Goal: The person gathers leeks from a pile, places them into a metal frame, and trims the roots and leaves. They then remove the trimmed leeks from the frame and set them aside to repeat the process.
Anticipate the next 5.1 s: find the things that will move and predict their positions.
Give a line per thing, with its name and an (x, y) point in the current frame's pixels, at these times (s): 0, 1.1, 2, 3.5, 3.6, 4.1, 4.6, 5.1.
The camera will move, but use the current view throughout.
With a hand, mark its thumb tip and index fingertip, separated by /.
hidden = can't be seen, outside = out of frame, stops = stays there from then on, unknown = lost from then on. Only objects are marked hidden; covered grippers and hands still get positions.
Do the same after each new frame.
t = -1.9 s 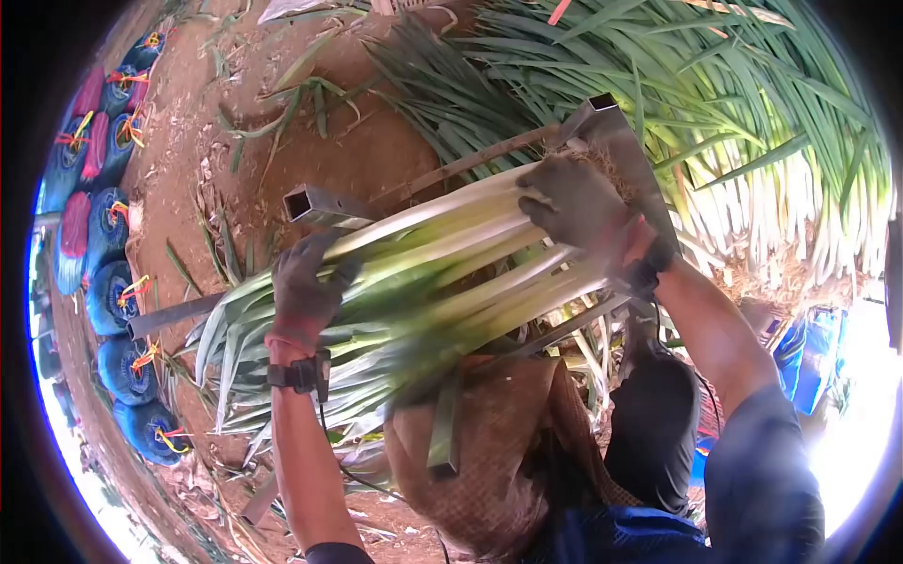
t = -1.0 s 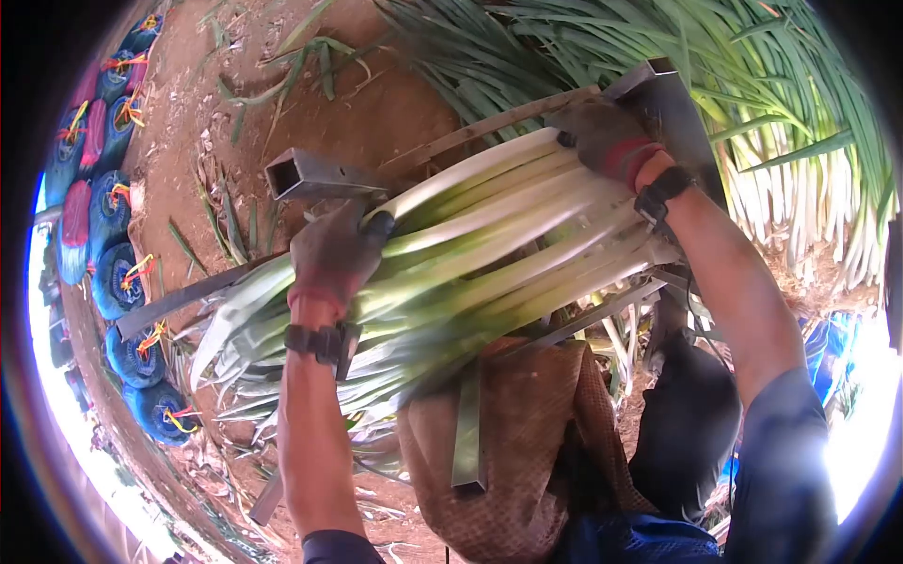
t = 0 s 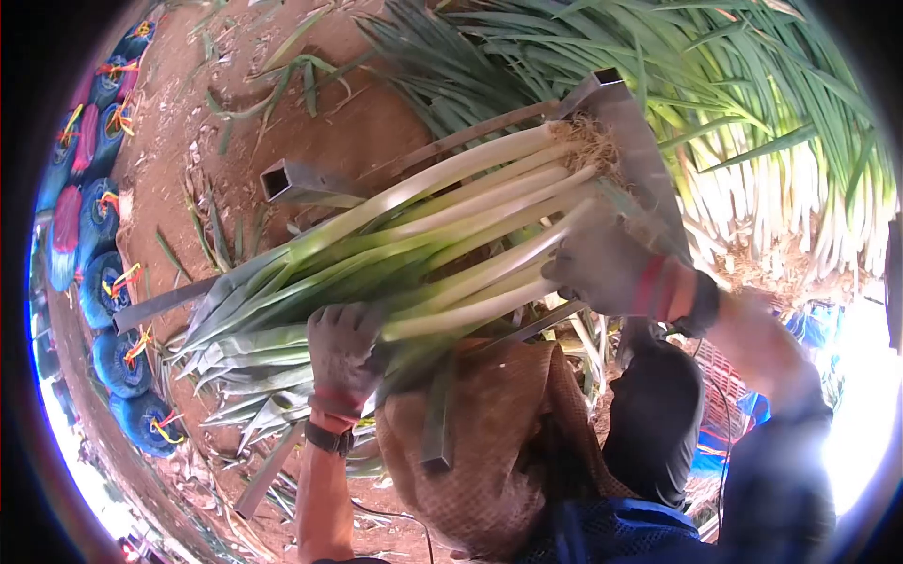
pair of leeks: hidden hidden (599, 240) (516, 277) (428, 301) (422, 275) stops
pair of leeks: hidden hidden hidden hidden hidden (558, 284) (558, 284) (556, 308)
left hand: (392, 344)/(385, 309) (343, 225)/(328, 205) (631, 359)/(626, 332) unknown
right hand: (576, 281)/(566, 269) (688, 136)/(670, 112) (658, 276)/(661, 270) (801, 441)/(827, 412) (799, 486)/(848, 451) (634, 349)/(634, 351) (583, 277)/(583, 272) (584, 352)/(588, 340)

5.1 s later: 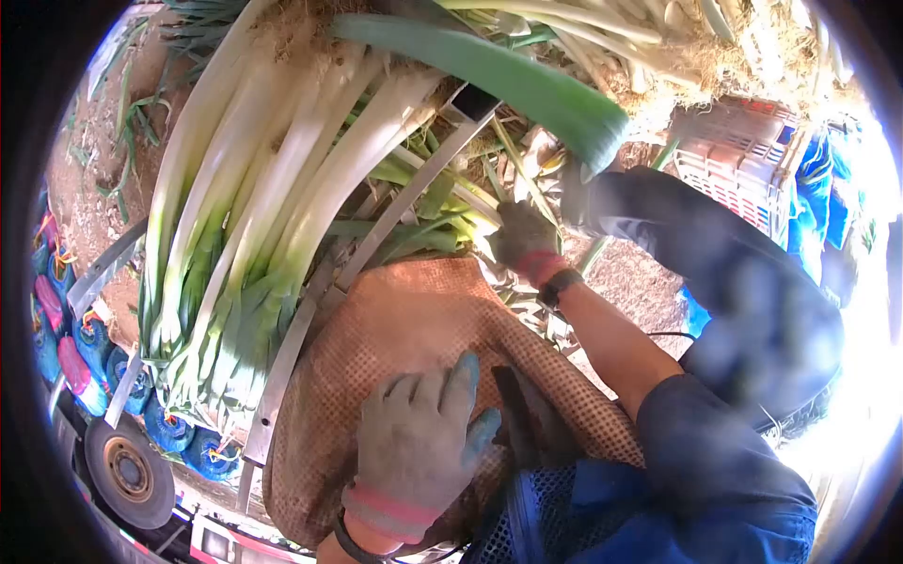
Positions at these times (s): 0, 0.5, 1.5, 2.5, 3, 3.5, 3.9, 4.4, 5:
pair of leeks: (444, 186) (439, 165) (500, 207) (703, 373) (793, 454) hidden (129, 526) (237, 218) (254, 160)
loose green leek leaf: (508, 73) (508, 73) (508, 73) hidden hidden hidden hidden hidden (524, 15)
left hand: (492, 421)/(463, 359) (493, 446)/(490, 409) (561, 382)/(553, 359) (667, 525)/(696, 495) outside unknown
right hand: (498, 230)/(502, 212) (496, 200)/(503, 188) (543, 307)/(561, 287) (739, 499)/(730, 487) outside unknown

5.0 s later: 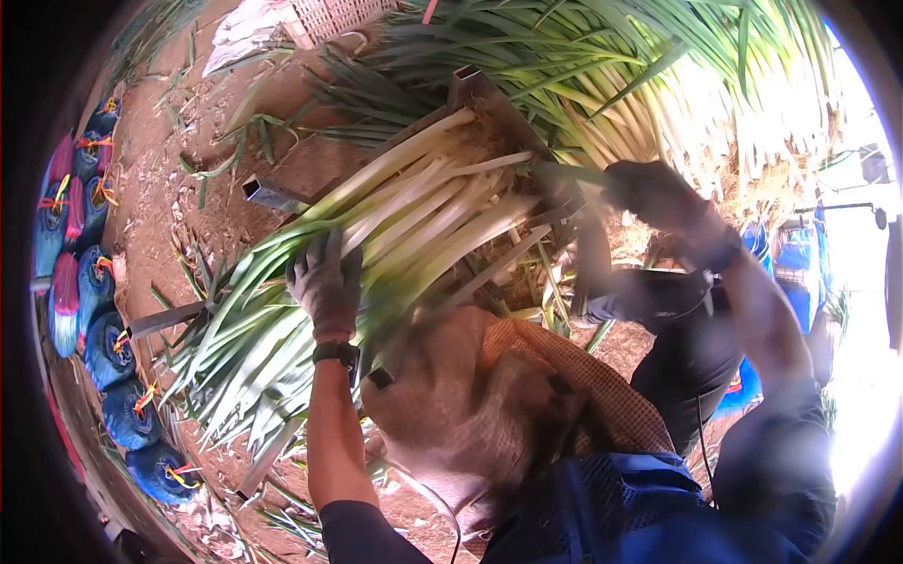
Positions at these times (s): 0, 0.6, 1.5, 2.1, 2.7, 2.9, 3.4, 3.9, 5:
loose green leek leaf: (571, 173) (733, 265) (644, 276) hidden hidden hidden hidden hidden hidden
small bunch of leeks: hidden hidden (530, 171) (550, 164) (536, 169) (559, 199) (639, 260) (706, 330) (357, 279)
left hand: (355, 253)/(337, 231) (372, 240)/(366, 224) (376, 218)/(369, 189) (383, 214)/(375, 186) (382, 214)/(376, 184) (373, 233)/(369, 194) (692, 319)/(679, 289) (706, 294)/(698, 291) (311, 358)/(317, 347)
right hand: (616, 193)/(617, 186) (741, 273)/(747, 247) (511, 217)/(514, 212) (623, 188)/(622, 172) (616, 196)/(616, 184) (627, 238)/(623, 222) (703, 344)/(697, 330) (758, 451)/(750, 442) (475, 207)/(452, 196)

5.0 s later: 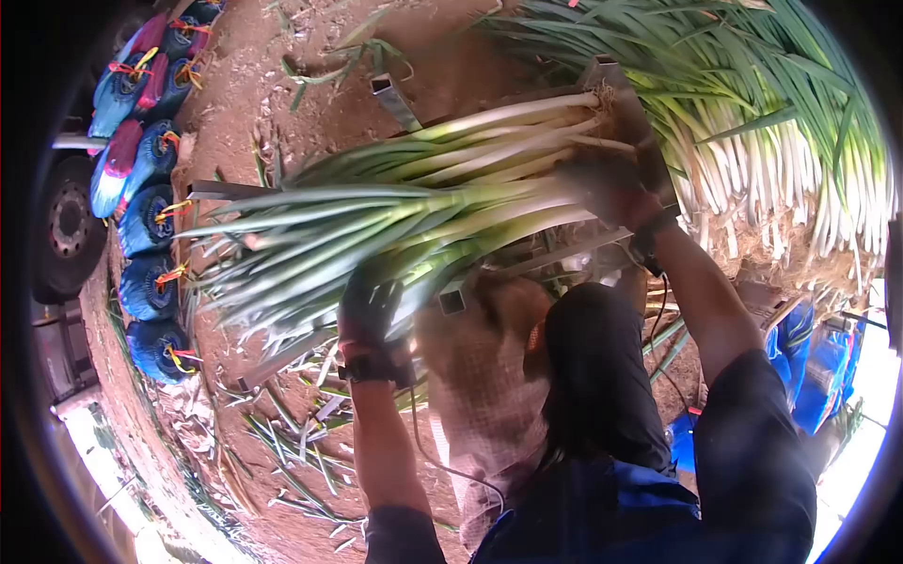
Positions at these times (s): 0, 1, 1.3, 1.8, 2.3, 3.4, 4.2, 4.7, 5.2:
small bunch of leeks: (444, 214) (466, 220) (461, 216) (469, 212) (465, 219) (465, 219) hidden hidden hidden
single leek: hidden hidden hidden hidden hidden (707, 117) (779, 69) (463, 191) (483, 251)
left hand: (376, 273)/(383, 265) (401, 300)/(398, 300) (398, 296)/(406, 305) (456, 210)/(445, 189) (444, 197)/(435, 185) (454, 198)/(440, 183) (492, 132)/(476, 110) (262, 149)/(291, 130) (423, 272)/(441, 264)
right hand: (582, 186)/(565, 167) (570, 184)/(566, 170) (567, 195)/(565, 179) (564, 204)/(562, 192) (568, 195)/(568, 183) (694, 124)/(695, 126) (799, 79)/(770, 54) (605, 235)/(596, 184) (587, 230)/(578, 215)

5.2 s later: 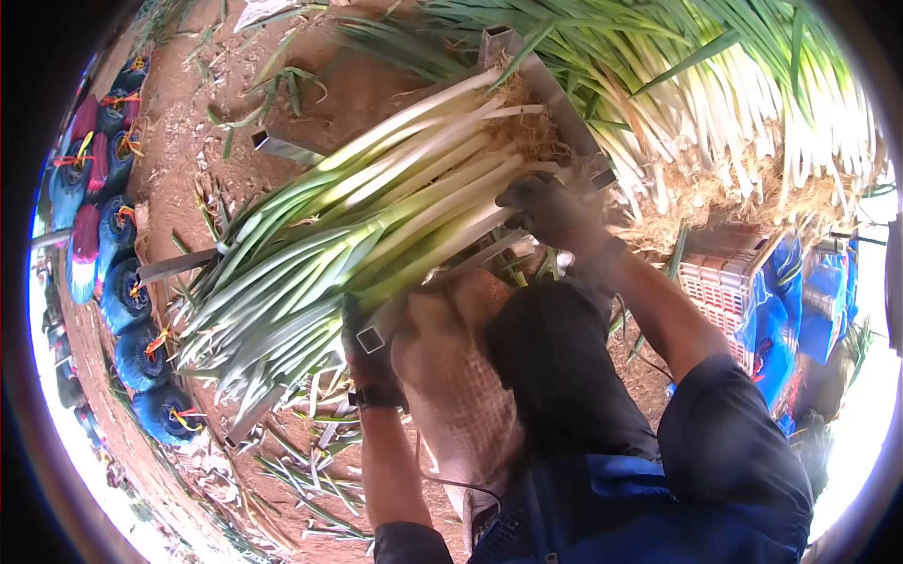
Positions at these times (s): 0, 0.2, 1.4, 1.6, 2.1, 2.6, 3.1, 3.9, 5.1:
single leek: (402, 268) (413, 248) (443, 227) hidden hidden hidden hidden hidden hidden
single leek: hidden hidden (547, 104) (607, 46) (631, 133) (385, 264) (431, 247) (410, 246) hidden
bunch of leeks with roots: hidden hidden hidden hidden hidden hidden hidden (657, 103) (642, 176)
left hand: (353, 301)/(371, 287) (359, 304)/(375, 293) (318, 247)/(317, 247) (545, 107)/(548, 116) outside (311, 318)/(281, 297) (401, 314)/(393, 298) (381, 371)/(376, 370) (665, 167)/(662, 170)
right hand: (513, 217)/(501, 203) (513, 216)/(500, 206) (608, 139)/(603, 137) (707, 124)/(692, 110) (762, 352)/(768, 310) (539, 185)/(534, 178) (525, 199)/(527, 196) (665, 107)/(676, 108) (695, 369)/(698, 357)

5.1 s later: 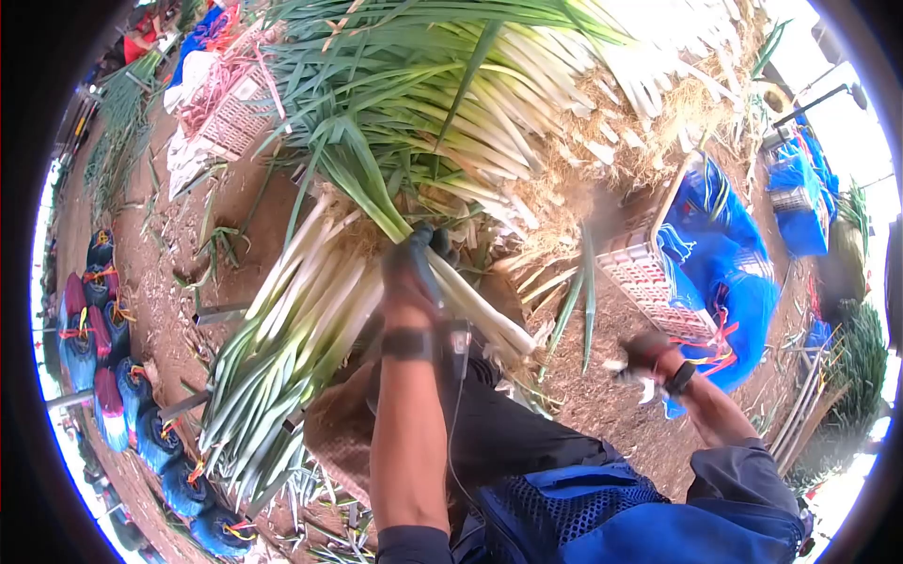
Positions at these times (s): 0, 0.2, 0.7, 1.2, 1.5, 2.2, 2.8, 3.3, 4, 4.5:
bunch of leeks with roots: (409, 243) (419, 239) (419, 222) (453, 219) (457, 240) (496, 325) (508, 331) (535, 389) (226, 396) (279, 359)
left hand: (427, 221)/(431, 223) (435, 221)/(442, 226) (441, 208)/(443, 210) (470, 214)/(478, 212) (475, 237)/(488, 234) (489, 290)/(516, 275) (527, 321)/(545, 305) (505, 349)/(529, 314) (185, 498)/(174, 457) (254, 392)/(252, 387)
right hand: (612, 364)/(618, 349) (567, 218)/(572, 209) (486, 158)/(495, 152) (499, 294)/(490, 281) (495, 346)/(502, 318) (540, 393)/(539, 371) (549, 435)/(557, 405) (611, 496)/(625, 454) (283, 340)/(247, 315) (347, 294)/(328, 281)

